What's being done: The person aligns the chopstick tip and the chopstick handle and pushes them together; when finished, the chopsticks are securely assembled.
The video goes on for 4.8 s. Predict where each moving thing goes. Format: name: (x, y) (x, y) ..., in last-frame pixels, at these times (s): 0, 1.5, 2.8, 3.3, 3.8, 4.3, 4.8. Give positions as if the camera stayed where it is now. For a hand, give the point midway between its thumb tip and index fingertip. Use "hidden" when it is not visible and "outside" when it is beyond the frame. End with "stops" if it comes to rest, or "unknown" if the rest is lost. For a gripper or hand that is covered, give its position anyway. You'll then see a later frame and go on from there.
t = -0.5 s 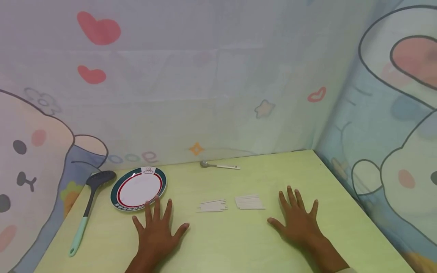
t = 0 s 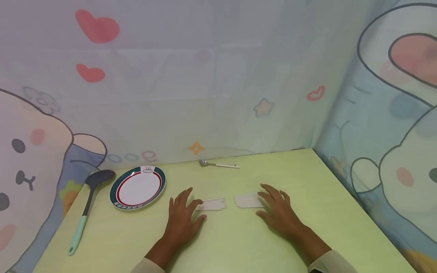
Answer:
white chopstick tip: (210, 210) (210, 210) (213, 209) (216, 208) (220, 206) (220, 209) (221, 211)
white chopstick handle: (251, 207) (251, 207) (247, 205) (243, 204) (236, 205) (236, 208) (236, 210)

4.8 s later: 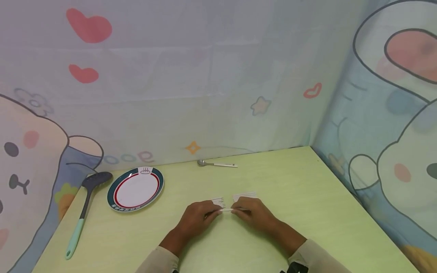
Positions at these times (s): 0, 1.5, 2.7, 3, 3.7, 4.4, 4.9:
right hand: (230, 206) (241, 209) (239, 201) (239, 202) (240, 202) (238, 200) (234, 202)

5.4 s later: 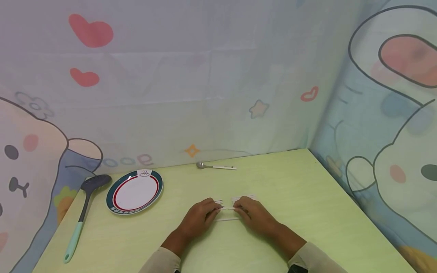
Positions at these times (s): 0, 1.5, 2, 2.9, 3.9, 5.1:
white chopstick tip: (219, 209) (221, 211) (221, 210) (219, 217) stops
white chopstick handle: (234, 208) (235, 210) (238, 208) (239, 215) stops
right hand: (232, 205) (231, 208) (240, 204) (243, 209) (241, 204) (242, 202)

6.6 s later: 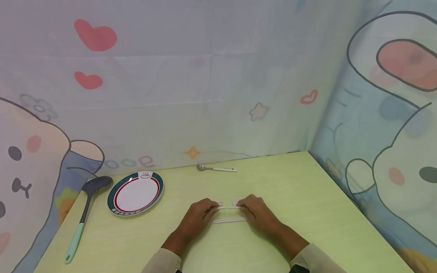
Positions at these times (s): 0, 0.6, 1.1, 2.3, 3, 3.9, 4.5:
white chopstick tip: (218, 208) (219, 208) (220, 211) (221, 213) (222, 218) stops
white chopstick handle: (235, 207) (235, 208) (236, 210) (236, 212) (236, 216) stops
left hand: (217, 204) (218, 205) (220, 207) (220, 207) (219, 213) (219, 211) (214, 205)

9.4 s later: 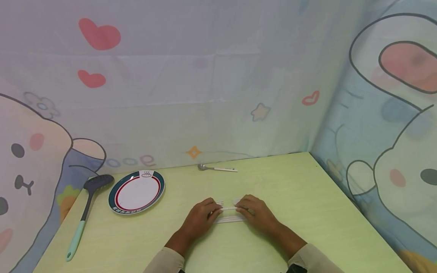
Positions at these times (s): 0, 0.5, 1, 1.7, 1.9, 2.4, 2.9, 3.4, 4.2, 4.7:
white chopstick handle: (234, 208) (235, 210) (236, 207) (237, 215) stops
left hand: (221, 206) (223, 207) (222, 205) (222, 210) (223, 213) (218, 204) (213, 203) stops
right hand: (234, 204) (233, 206) (235, 204) (237, 208) (237, 209) (238, 203) (241, 199) stops

